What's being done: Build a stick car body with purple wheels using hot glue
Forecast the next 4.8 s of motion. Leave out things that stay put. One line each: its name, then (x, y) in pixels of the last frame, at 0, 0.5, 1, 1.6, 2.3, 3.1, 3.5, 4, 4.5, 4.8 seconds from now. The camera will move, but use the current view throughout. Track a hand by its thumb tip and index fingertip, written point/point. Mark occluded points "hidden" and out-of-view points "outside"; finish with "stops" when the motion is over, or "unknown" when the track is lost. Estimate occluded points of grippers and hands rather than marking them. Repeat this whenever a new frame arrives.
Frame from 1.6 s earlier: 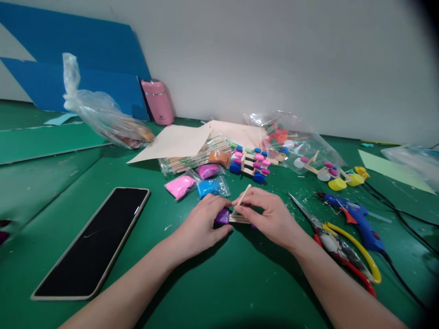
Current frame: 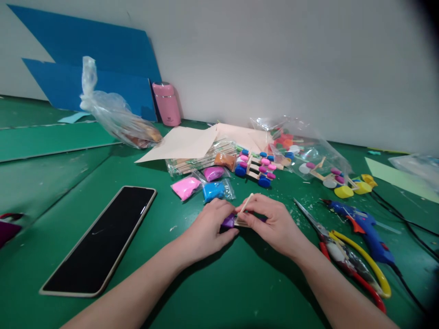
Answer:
left hand: (238, 230)/(240, 223) (239, 227)/(241, 215) (236, 219)/(243, 219) (237, 218)/(243, 221) (236, 219)/(243, 221) (237, 218)/(243, 222) (237, 219)/(242, 222) (235, 213)/(241, 209) (238, 210)/(246, 213) (242, 212)/(247, 219)
right hand: (243, 215)/(237, 219) (242, 215)/(236, 218) (241, 216)/(234, 219) (241, 216)/(234, 218) (244, 216)/(232, 214) (243, 215)/(234, 209) stops

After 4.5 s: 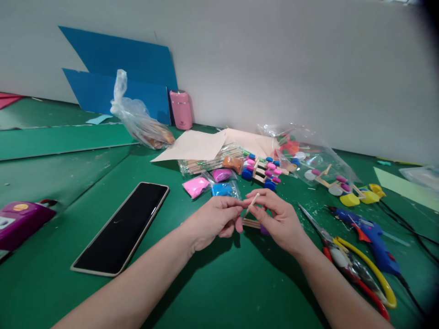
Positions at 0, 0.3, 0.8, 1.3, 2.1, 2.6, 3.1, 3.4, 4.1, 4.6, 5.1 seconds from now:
wooden stick: (252, 204) (251, 205) (251, 206) (251, 204) (253, 203) (265, 213) (285, 225) (289, 222) (274, 220) (282, 231) (285, 236)
scissors with red and yellow handles: (340, 257) (340, 257) (340, 257) (340, 257) (340, 257) (340, 257) (340, 257) (341, 255) (330, 286) (317, 287) (322, 296)
left hand: (244, 208)/(252, 212) (248, 210)/(253, 217) (235, 208)/(239, 209) (247, 211)/(254, 210) (250, 212)/(253, 217) (268, 217)/(271, 229) (289, 232)/(295, 241) (288, 232)/(293, 243) (275, 228)/(279, 238) (274, 239)/(284, 247) (278, 240)/(286, 253)
right hand: (252, 208)/(242, 205) (252, 208)/(243, 205) (251, 208)/(243, 206) (251, 209)/(243, 207) (254, 208)/(245, 203) (268, 206)/(262, 204) (338, 245)/(323, 227) (362, 279)/(354, 251) (340, 322)/(322, 259) (324, 321)/(305, 258) (319, 319)/(304, 264)

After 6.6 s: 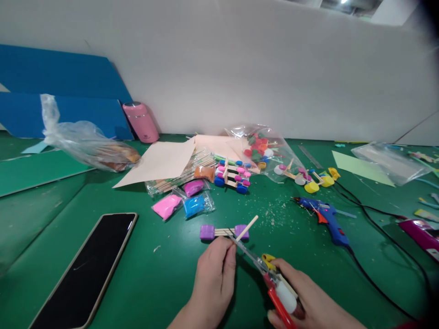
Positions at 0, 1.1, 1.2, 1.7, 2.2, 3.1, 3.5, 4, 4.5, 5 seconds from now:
wooden stick: (240, 236) (249, 249) (250, 252) (248, 253) (247, 250) (249, 253) stops
scissors with red and yellow handles: (279, 286) (286, 296) (287, 296) (286, 293) (283, 291) (288, 296) (291, 295) (294, 297) (294, 295) (291, 294)
left hand: (233, 250)/(240, 256) (241, 259)/(244, 270) (242, 259)/(243, 272) (241, 257)/(240, 269) (240, 255)/(239, 269) (243, 259)/(244, 271) (246, 261)/(246, 272) (249, 262)/(247, 271) (249, 260)/(246, 268) (246, 258)/(243, 267)
right hand: (272, 320)/(263, 279) (280, 307)/(270, 280) (282, 308)/(270, 280) (281, 309)/(273, 286) (280, 308)/(272, 281) (277, 315)/(271, 287) (288, 313)/(278, 290) (293, 314)/(283, 291) (293, 312)/(283, 293) (290, 311)/(282, 294)

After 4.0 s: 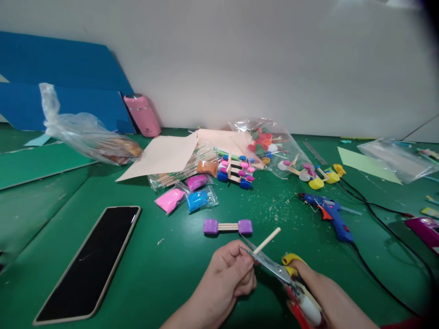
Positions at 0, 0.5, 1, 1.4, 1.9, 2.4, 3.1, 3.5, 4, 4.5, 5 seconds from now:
wooden stick: (259, 249) (257, 247) (256, 247) (256, 247) (262, 254) (261, 252) (261, 256) (259, 252) (261, 256) (261, 253) (244, 233)
scissors with red and yellow handles: (298, 292) (298, 290) (295, 288) (296, 289) (302, 295) (300, 293) (303, 295) (298, 288) (300, 292) (300, 294) (303, 242)
left hand: (255, 256)/(252, 265) (254, 255)/(251, 262) (252, 252)/(248, 261) (250, 253)/(248, 261) (256, 259)/(254, 269) (255, 257)/(254, 266) (255, 260)/(257, 272) (251, 256)/(252, 266) (254, 260)/(256, 273) (253, 258)/(255, 271) (238, 235)/(241, 249)
right hand: (297, 308)/(287, 286) (296, 306)/(287, 287) (293, 305)/(286, 288) (294, 304)/(284, 284) (302, 313)/(291, 295) (298, 307)/(290, 291) (296, 309)/(290, 293) (291, 298)/(288, 285) (295, 304)/(289, 287) (296, 304)/(290, 289) (302, 253)/(303, 231)

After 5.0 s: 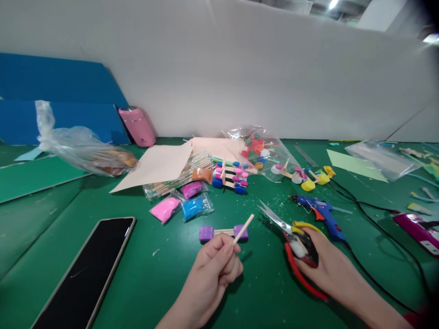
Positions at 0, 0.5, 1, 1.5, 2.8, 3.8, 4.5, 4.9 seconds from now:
wooden stick: (237, 238) (250, 256) (243, 250) (230, 247) (218, 245) (217, 248) (227, 241) (224, 240)
scissors with red and yellow handles: (298, 244) (291, 238) stops
left hand: (232, 240)/(235, 253) (247, 262)/(251, 268) (234, 261)/(238, 267) (225, 253)/(232, 260) (222, 237)/(227, 245) (221, 237)/(221, 242) (230, 243)/(241, 247) (224, 238)/(228, 246)
right hand: (297, 255)/(297, 233) (259, 258)/(248, 246) (248, 250)/(245, 256) (238, 242)/(237, 252) (232, 257)/(217, 252) (232, 260)/(219, 258) (230, 244)/(221, 240) (229, 243)/(222, 241)

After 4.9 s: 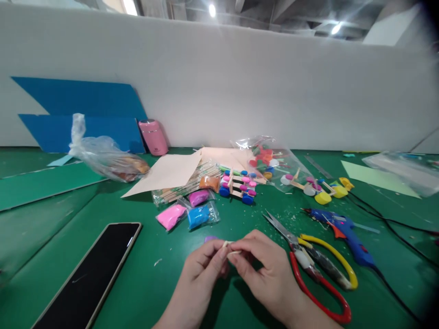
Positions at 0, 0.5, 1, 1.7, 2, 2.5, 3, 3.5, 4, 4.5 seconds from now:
wooden stick: (230, 250) (245, 281) (243, 286) (245, 296) (245, 296) (245, 299) (250, 306) (239, 267) (237, 251) (238, 263)
scissors with red and yellow handles: (305, 256) (307, 258) (310, 285) (303, 319) (301, 321) outside (310, 280) (304, 252) stops
left hand: (230, 249)/(234, 258) (244, 267)/(248, 283) (242, 270)/(249, 282) (242, 281)/(250, 291) (243, 281)/(250, 294) (245, 283)/(250, 302) (249, 287)/(256, 306) (240, 258)/(244, 267) (239, 253)/(246, 277) (240, 259)/(244, 273)
right hand: (236, 254)/(228, 251) (331, 282)/(317, 246) (315, 307)/(301, 263) outside/(285, 287) outside/(285, 289) outside (299, 286)/(302, 280) (257, 282)/(250, 251) (232, 246)/(229, 257) (234, 245)/(226, 257)

